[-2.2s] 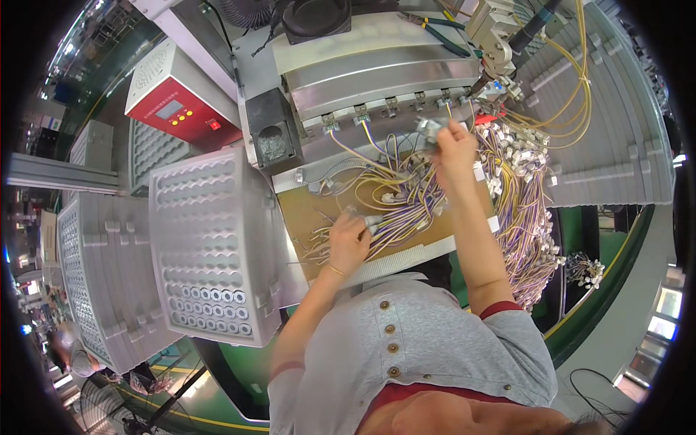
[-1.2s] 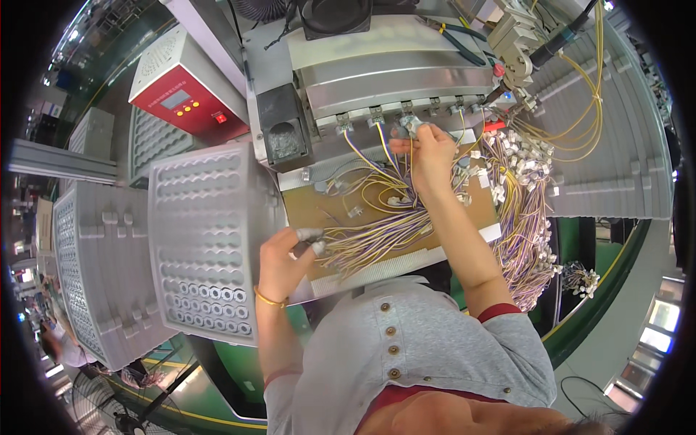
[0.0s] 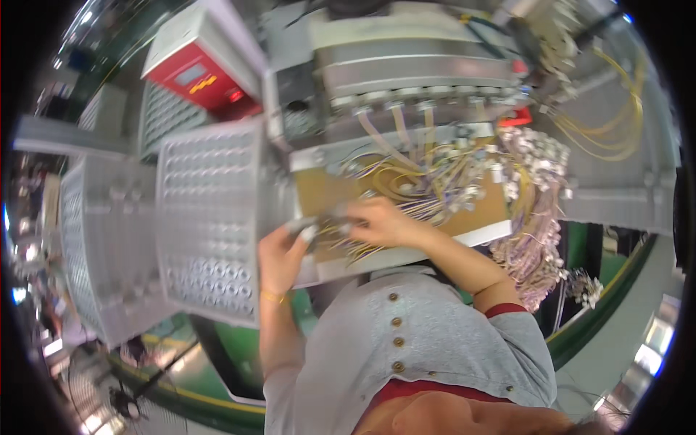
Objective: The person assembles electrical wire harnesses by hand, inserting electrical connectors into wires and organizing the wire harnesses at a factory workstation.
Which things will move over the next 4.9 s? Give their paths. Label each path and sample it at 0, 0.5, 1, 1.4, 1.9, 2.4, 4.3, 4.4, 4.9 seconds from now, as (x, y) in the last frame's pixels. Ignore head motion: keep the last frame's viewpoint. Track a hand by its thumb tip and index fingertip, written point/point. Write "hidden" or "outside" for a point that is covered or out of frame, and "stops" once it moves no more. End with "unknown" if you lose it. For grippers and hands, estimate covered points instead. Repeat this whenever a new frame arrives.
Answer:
yellow and purple wire harness: (381, 221) (391, 213) (415, 201) (394, 208) (403, 211) (455, 177) (454, 184) (439, 199) (452, 191)
small round metal component: hidden hidden (181, 271) (320, 222) (348, 220) (456, 132) (375, 196) (383, 199) (403, 188)
left hand: (312, 232)/(312, 223) (303, 236)/(299, 219) (186, 270)/(177, 272) (319, 232)/(310, 207) (349, 232)/(341, 204) (355, 210)/(359, 200) (370, 202)/(374, 192) (375, 193)/(379, 179) (389, 195)/(395, 173)
right hand: (350, 231)/(339, 219) (338, 232)/(340, 222) (365, 198)/(373, 191) (356, 213)/(360, 206) (366, 215)/(372, 210) (447, 137)/(442, 130) (426, 187)/(422, 172) (404, 206)/(397, 185) (408, 182)/(406, 172)

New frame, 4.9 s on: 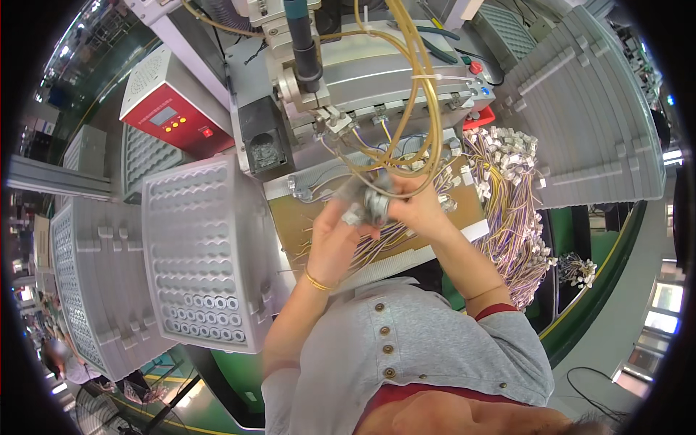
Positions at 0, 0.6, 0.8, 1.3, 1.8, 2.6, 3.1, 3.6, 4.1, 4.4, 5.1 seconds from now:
yellow and purple wire harness: (415, 200) (422, 170) (422, 165) (420, 152) stops
yellow and purple wire harness: hidden hidden hidden (355, 236) (381, 222) (380, 223) (386, 228) (405, 205) (441, 170) (438, 164) hidden
small round metal component: (368, 204) (416, 124) (414, 117) (412, 114) (409, 110) (409, 110) (409, 110) hidden hidden hidden hidden
small round metal component: hidden hidden hidden hidden (188, 300) (327, 236) (337, 240) (359, 216) (444, 121) (438, 113) hidden
left hand: (357, 212)/(361, 190) (356, 245)/(363, 233) (338, 257)/(342, 245) (307, 256)/(299, 232) (188, 301)/(174, 300) (329, 246)/(317, 218) (341, 247)/(331, 220) (354, 225)/(352, 201) (357, 246)/(364, 234) (330, 253)/(337, 242) (212, 284)/(202, 275)
right hand: (376, 197)/(373, 188) (427, 123)/(420, 127) (421, 117)/(415, 126) (349, 247)/(341, 235) (350, 237)/(342, 226) (345, 233)/(350, 229) (355, 238)/(366, 230) (368, 213)/(368, 208) (447, 123)/(448, 130) (444, 115)/(437, 118) (360, 233)/(355, 227)

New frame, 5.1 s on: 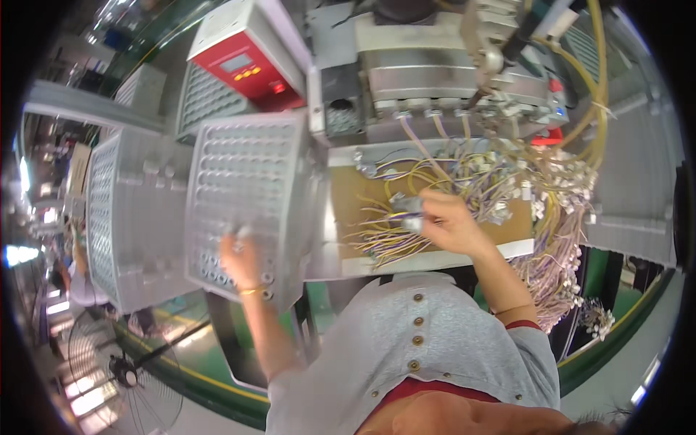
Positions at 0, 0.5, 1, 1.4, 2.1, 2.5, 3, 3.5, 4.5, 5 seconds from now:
yellow and purple wire harness: (440, 214) (440, 217) (444, 214) (445, 212) (456, 201) (487, 196) (512, 171) (512, 164) (512, 160) (511, 157)
small round metal component: (236, 241) (268, 225) (391, 212) (404, 212) (421, 179) (474, 177) (534, 132) (537, 127) (521, 120) (510, 116)
small round metal component: (245, 254) (245, 254) (245, 254) (245, 254) (245, 254) (245, 254) (245, 254) (245, 254) (238, 257) (365, 213)
left hand: (250, 239)/(242, 228) (273, 230)/(268, 214) (382, 221)/(379, 196) (396, 226)/(395, 197) (412, 221)/(414, 199) (410, 223)/(414, 213) (370, 224)/(373, 212) (344, 213)/(343, 197) (246, 256)/(231, 250) (365, 224)/(358, 196)
right hand: (415, 220)/(412, 213) (408, 217)/(406, 213) (408, 219)/(407, 211) (415, 215)/(426, 212) (399, 202)/(399, 189) (458, 195)/(464, 175) (533, 137)/(534, 143) (539, 132)/(532, 133) (381, 206)/(382, 201) (387, 213)/(391, 209)

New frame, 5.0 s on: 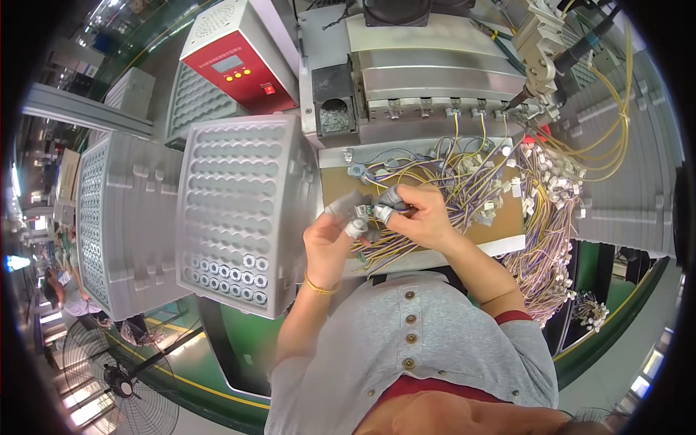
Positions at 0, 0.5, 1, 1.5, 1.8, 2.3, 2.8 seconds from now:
yellow and purple wire harness: (422, 209) (424, 210) (438, 186) (404, 177) (413, 164) (416, 158) (416, 158)
small round metal component: (363, 212) (377, 209) (404, 159) (399, 125) (397, 114) stops
left hand: (362, 224)/(354, 196) (367, 217)/(366, 202) (354, 210)/(358, 183) (333, 209)/(331, 196) (356, 212)/(356, 196) (345, 220)/(342, 200) (299, 227)/(292, 208)
right hand: (384, 212)/(388, 208) (385, 222)/(389, 216) (401, 165)/(399, 160) (412, 123)/(405, 125) (413, 136)/(420, 149) (376, 213)/(369, 204) (374, 218)/(377, 209)

